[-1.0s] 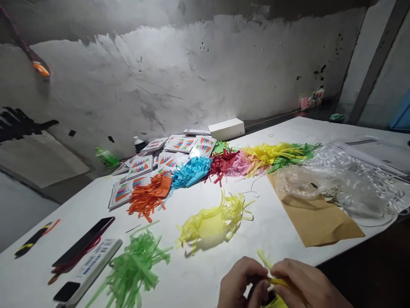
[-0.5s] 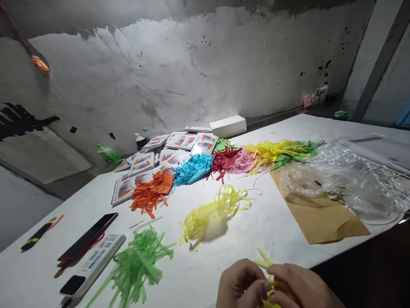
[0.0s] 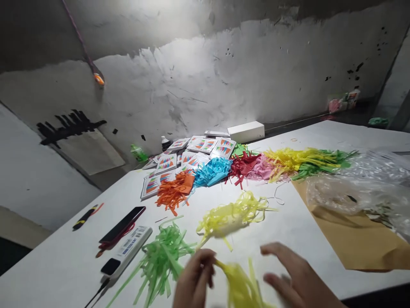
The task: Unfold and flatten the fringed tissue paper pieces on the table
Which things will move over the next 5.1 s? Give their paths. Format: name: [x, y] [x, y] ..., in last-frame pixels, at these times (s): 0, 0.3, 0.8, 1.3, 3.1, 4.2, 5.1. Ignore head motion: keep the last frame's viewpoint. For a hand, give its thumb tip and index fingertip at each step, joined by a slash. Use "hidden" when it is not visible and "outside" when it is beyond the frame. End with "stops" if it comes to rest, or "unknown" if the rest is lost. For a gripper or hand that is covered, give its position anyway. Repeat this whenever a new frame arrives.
yellow tissue paper tassel: [242, 286] [187, 251] [184, 242] stops
yellow fringed tissue paper sheet: [231, 217] [224, 207] [226, 209] [249, 259] [270, 281] [264, 271] [261, 272]
left hand: [211, 262]/[214, 260] [146, 233]/[152, 230] [219, 213]/[219, 205] [267, 298]/[262, 302] outside/[277, 290] [248, 261]/[254, 268] [249, 263]/[253, 266]
right hand: [267, 276]/[260, 255] [223, 216]/[221, 190] [226, 217]/[224, 211] [275, 279]/[258, 283] unknown

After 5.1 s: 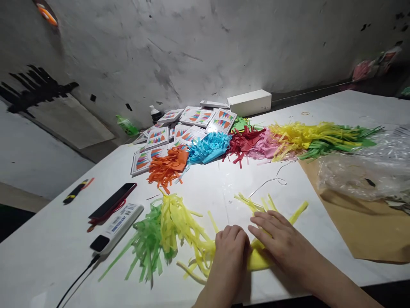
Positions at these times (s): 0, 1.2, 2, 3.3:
yellow fringed tissue paper sheet: [256, 252] [259, 261] stops
left hand: [244, 244]/[249, 248] [242, 258]/[249, 266] [251, 268]/[250, 274] [250, 268]/[251, 272]
right hand: [261, 237]/[249, 229] [282, 268]/[268, 269] [276, 262]/[268, 268] [282, 270]/[272, 273]

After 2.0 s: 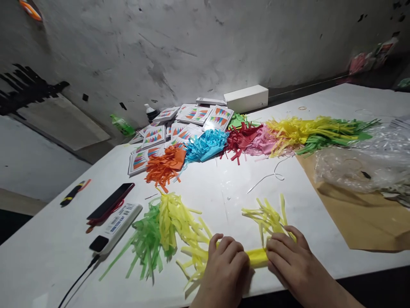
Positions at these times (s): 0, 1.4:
right hand: [274, 256]/[267, 261] [280, 263]/[270, 266]

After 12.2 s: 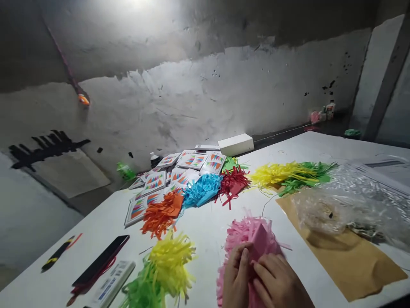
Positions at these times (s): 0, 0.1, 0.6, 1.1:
right hand: [263, 276]/[252, 271] [259, 273]/[248, 272] [261, 262]/[258, 268] [266, 271]/[259, 280]

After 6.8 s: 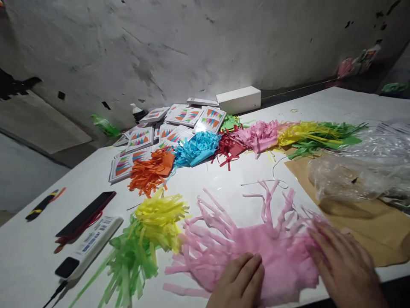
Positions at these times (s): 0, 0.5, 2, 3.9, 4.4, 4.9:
pink fringed tissue paper sheet: [263, 255] [262, 251] [254, 246] [258, 243] [256, 245] [254, 244]
left hand: [270, 302]/[266, 268] [253, 294]/[257, 273] [235, 238]/[237, 242] [251, 253]/[251, 254] [248, 256]/[250, 258] [239, 239]/[239, 248]
right hand: [313, 249]/[308, 232] [294, 276]/[272, 270] [269, 230]/[261, 226] [275, 250]/[262, 251] [276, 251]/[267, 257] [269, 234]/[263, 241]

